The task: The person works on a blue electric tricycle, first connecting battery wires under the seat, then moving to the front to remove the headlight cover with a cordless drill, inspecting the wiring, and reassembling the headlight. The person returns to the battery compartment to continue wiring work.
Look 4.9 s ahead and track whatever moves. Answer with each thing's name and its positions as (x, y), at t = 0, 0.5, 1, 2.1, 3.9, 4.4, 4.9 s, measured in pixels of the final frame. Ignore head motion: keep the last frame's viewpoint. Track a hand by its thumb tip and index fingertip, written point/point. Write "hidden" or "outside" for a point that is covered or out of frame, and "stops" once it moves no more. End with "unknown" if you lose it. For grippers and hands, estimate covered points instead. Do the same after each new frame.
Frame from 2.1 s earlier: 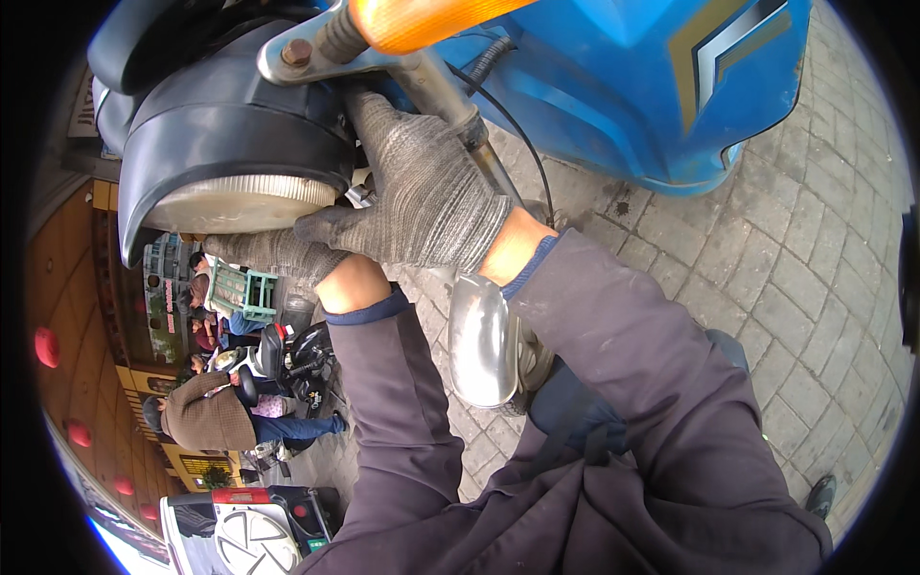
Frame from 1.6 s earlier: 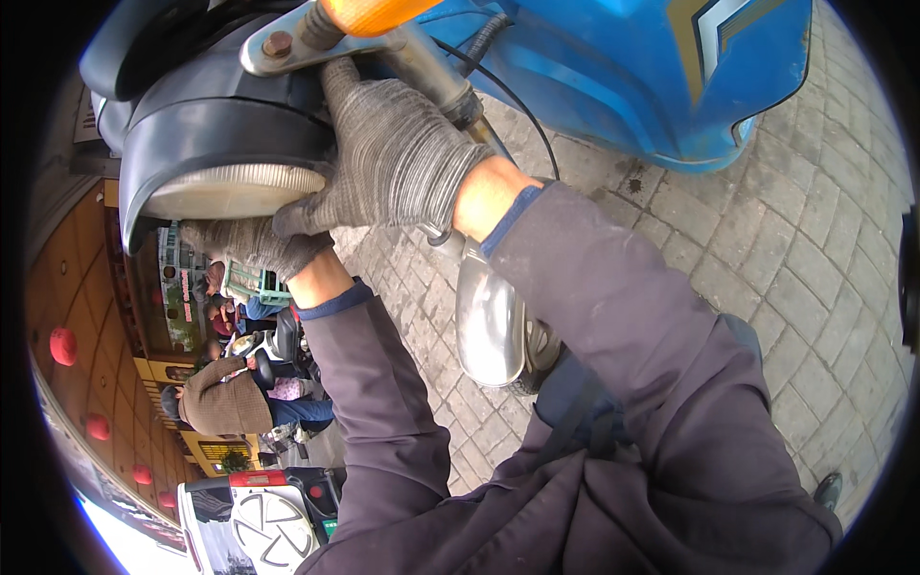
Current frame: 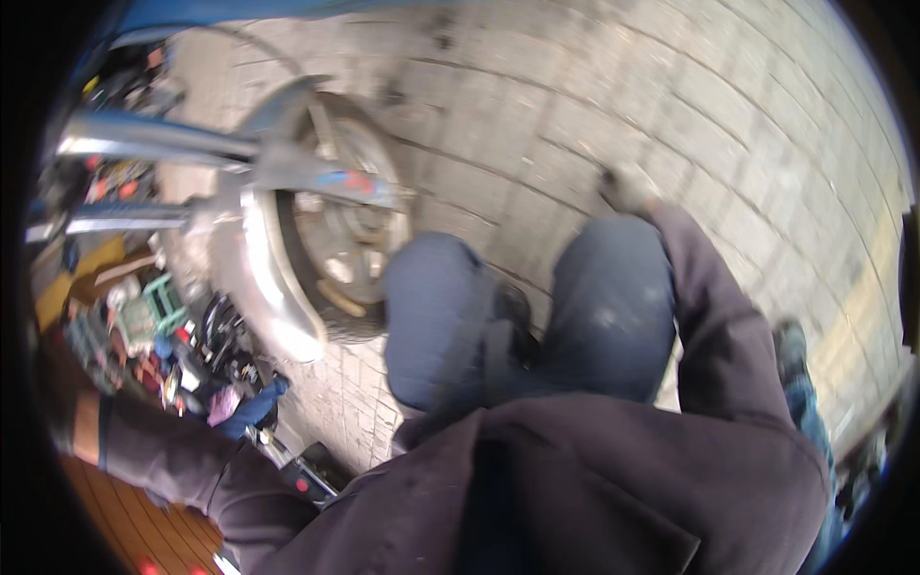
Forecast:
right hand: (606, 188)/(603, 177) (585, 102)/(594, 84) unknown

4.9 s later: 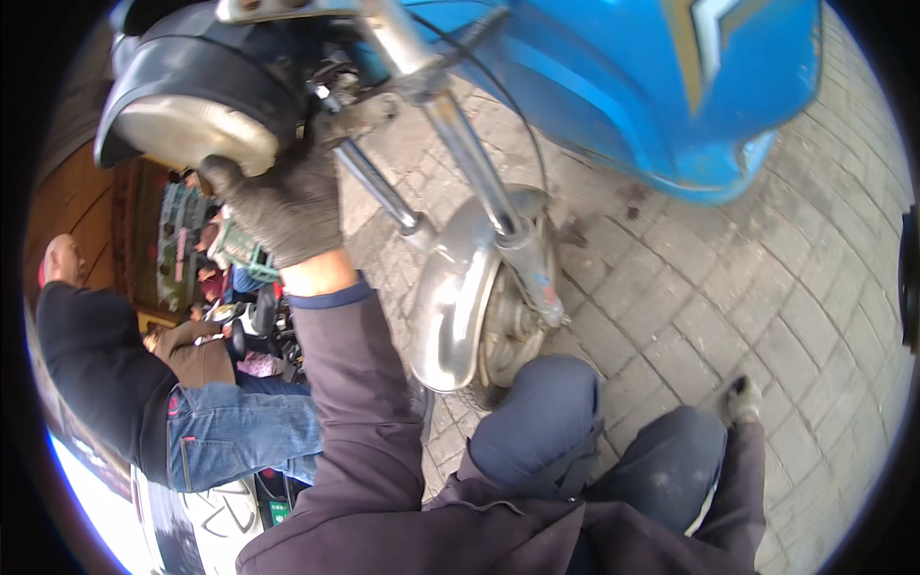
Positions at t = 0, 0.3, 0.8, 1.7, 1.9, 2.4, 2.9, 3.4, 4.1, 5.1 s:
round headlight with black cover: (197, 118) (218, 159) (167, 137) (167, 137) (167, 137) hidden hidden hidden hidden hidden
left hand: (200, 165)/(235, 100) (188, 190)/(243, 113) (247, 200)/(294, 164) unknown
right hand: (732, 392)/(738, 379) (745, 375)/(749, 365) (773, 385)/(777, 386) unknown

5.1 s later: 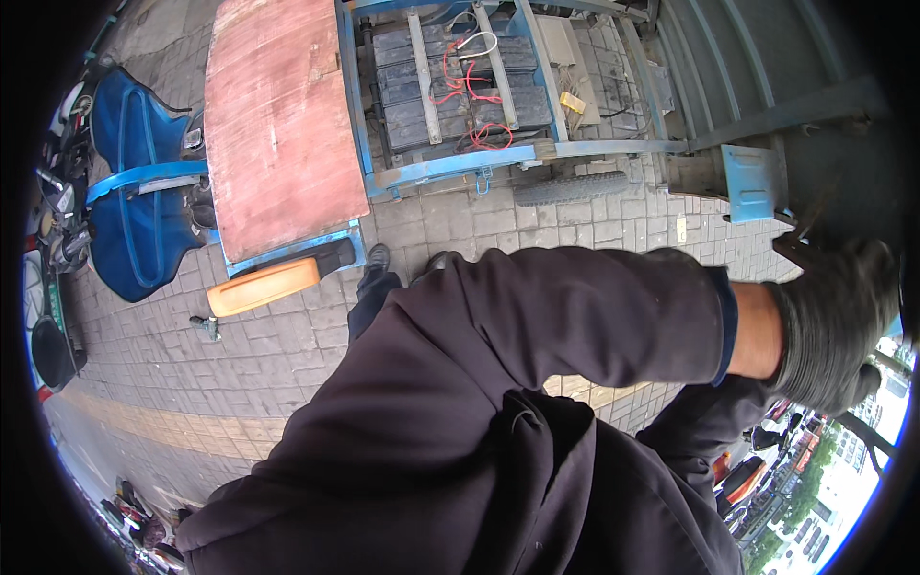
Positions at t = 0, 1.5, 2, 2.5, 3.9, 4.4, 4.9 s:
blue tricycle cargo bed: (783, 101) (696, 98) stops
battery connector with red and black wires: (482, 142) (472, 143) (479, 144) (470, 141) (497, 127) stops
left hand: (850, 365)/(870, 288) (465, 140)/(462, 130) (477, 159)/(476, 148) (455, 129)/(463, 141) (498, 144)/(492, 131) (496, 146)/(492, 133) (497, 149)/(492, 139)
right hand: (833, 309)/(829, 295) (459, 168)/(462, 159) (491, 137)/(481, 144) (475, 148)/(475, 127) (506, 138)/(501, 128) (506, 145)/(498, 132) (505, 146)/(497, 133)

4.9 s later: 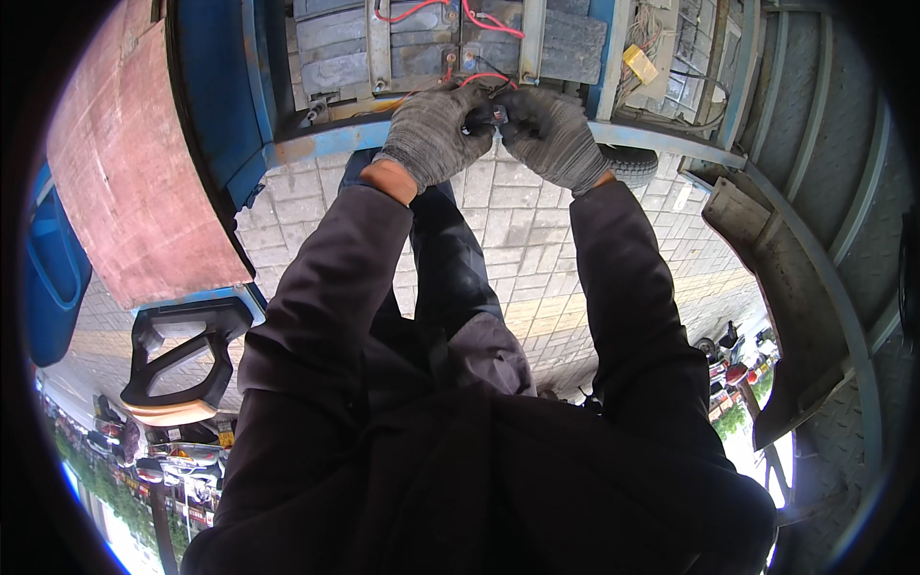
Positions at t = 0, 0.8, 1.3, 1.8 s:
right hand: (504, 131)/(495, 102) (493, 127)/(491, 93) (503, 105)/(491, 95) (499, 114)/(483, 94)

